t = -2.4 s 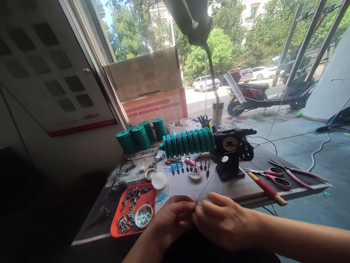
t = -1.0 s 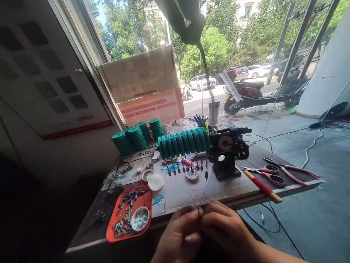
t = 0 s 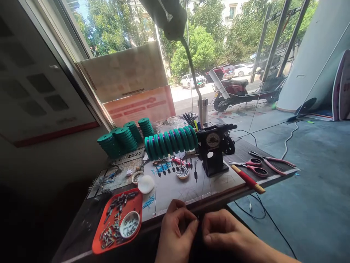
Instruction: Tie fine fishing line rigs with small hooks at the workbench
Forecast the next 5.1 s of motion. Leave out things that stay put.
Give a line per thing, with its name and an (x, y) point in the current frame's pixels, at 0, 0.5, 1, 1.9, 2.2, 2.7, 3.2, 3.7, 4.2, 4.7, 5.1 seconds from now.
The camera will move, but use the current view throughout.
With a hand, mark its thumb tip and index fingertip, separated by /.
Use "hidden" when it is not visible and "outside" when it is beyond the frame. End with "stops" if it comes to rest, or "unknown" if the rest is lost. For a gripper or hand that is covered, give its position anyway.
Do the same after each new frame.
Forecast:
fine fishing line rig: (200, 221) (204, 222) (210, 222) (208, 224) (209, 223) (207, 223) (204, 220) (207, 222) stops
left hand: (198, 220)/(198, 228) (205, 223)/(201, 228) (218, 224)/(217, 226) (209, 224)/(208, 230) (211, 229)/(208, 230) (206, 224)/(208, 230) (202, 224)/(208, 232) (208, 224)/(207, 231) (210, 229)/(205, 226) (211, 225)/(210, 230) (212, 225)/(210, 230)
right hand: (204, 242)/(211, 244) (211, 238)/(222, 244) (210, 220)/(209, 222) (220, 218)/(217, 220) (213, 220)/(213, 230) (211, 222)/(212, 230) (206, 224)/(208, 223) (215, 226)/(211, 230) (223, 217)/(220, 220) (213, 211)/(207, 219) (218, 222)/(207, 220)

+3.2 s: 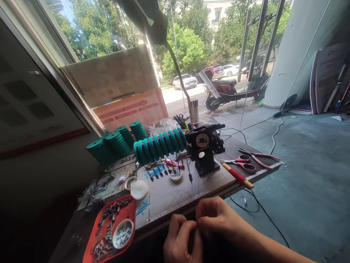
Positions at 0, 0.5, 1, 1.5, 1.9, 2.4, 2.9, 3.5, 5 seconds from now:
fine fishing line rig: (197, 223) (199, 224) (199, 224) (199, 220) (199, 223) (199, 222) (198, 221) (196, 224) (207, 217)
left hand: (195, 226)/(201, 234) (200, 226)/(200, 233) (201, 231)/(198, 229) (202, 227)/(202, 232) (202, 227)/(202, 232) (201, 224)/(201, 233) (195, 241)/(199, 233) (197, 240)/(197, 235) (205, 223)/(205, 223)
right hand: (199, 226)/(200, 225) (206, 228)/(202, 233) (214, 217)/(211, 221) (203, 213)/(198, 222) (208, 224)/(198, 223) (200, 220)/(202, 228) (198, 220)/(200, 224) (197, 226)/(199, 234) (209, 204)/(210, 212)

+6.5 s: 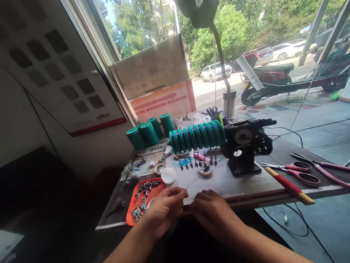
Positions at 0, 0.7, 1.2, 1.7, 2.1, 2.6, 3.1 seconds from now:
fine fishing line rig: (189, 197) (194, 201) (198, 197) (205, 200) (201, 206) (199, 220) (199, 202)
left hand: (189, 191)/(186, 195) (184, 191)/(187, 190) (192, 195)/(197, 190) (200, 198)/(206, 194) (204, 207)/(203, 210) (202, 218)/(203, 231) (187, 200)/(186, 203)
right hand: (196, 210)/(193, 216) (198, 207)/(195, 212) (202, 202)/(198, 205) (207, 202)/(204, 206) (200, 199)/(196, 203) (179, 209)/(176, 208) (220, 194)/(215, 194)

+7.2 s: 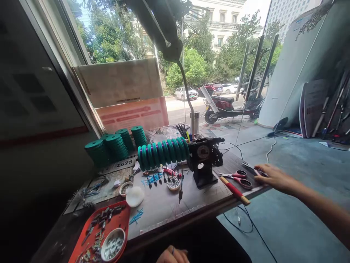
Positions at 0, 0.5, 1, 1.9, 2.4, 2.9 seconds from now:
red and yellow stick tool: (235, 190) (229, 183) (191, 224) (205, 195) (234, 190) (234, 190)
pink-handled scissors: (237, 178) (237, 178) (237, 178) (237, 178) (235, 174) (253, 214)
fine fishing line rig: hidden hidden (179, 251) hidden hidden (166, 247)
right hand: (259, 166)/(254, 168) (236, 188)/(224, 177) (197, 229)/(185, 221) (192, 197)/(191, 187) (236, 171)/(230, 173) (250, 214)/(244, 202)

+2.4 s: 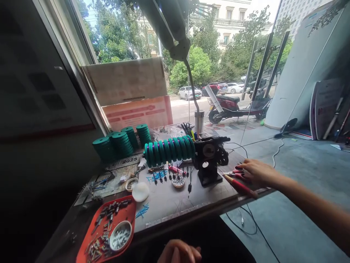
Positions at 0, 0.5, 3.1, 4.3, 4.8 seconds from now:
pink-handled scissors: (241, 174) (260, 213) (241, 177) stops
fine fishing line rig: hidden (173, 240) (185, 219) hidden hidden
right hand: (242, 171)/(236, 172) (256, 213)/(250, 201) (190, 213)/(190, 221) outside (183, 256)/outside

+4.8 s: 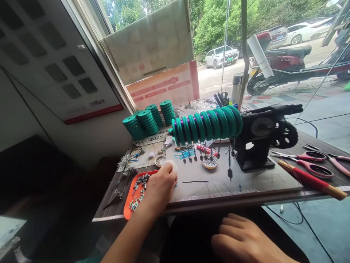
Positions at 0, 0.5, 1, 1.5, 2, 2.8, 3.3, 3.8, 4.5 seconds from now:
fine fishing line rig: hidden (202, 244) (209, 248) (209, 250) (208, 249) (206, 251) stops
left hand: (173, 179)/(176, 184) (196, 238)/(190, 223) (207, 249)/(208, 251) (205, 250)/(208, 255) (204, 250)/(206, 258) (200, 251)/(206, 258) (198, 250)/(206, 260) stops
right hand: (216, 235)/(225, 258) (214, 244)/(210, 252) (217, 244)/(217, 259) (218, 242)/(220, 262) (216, 242)/(218, 262) (214, 245)/outside stops

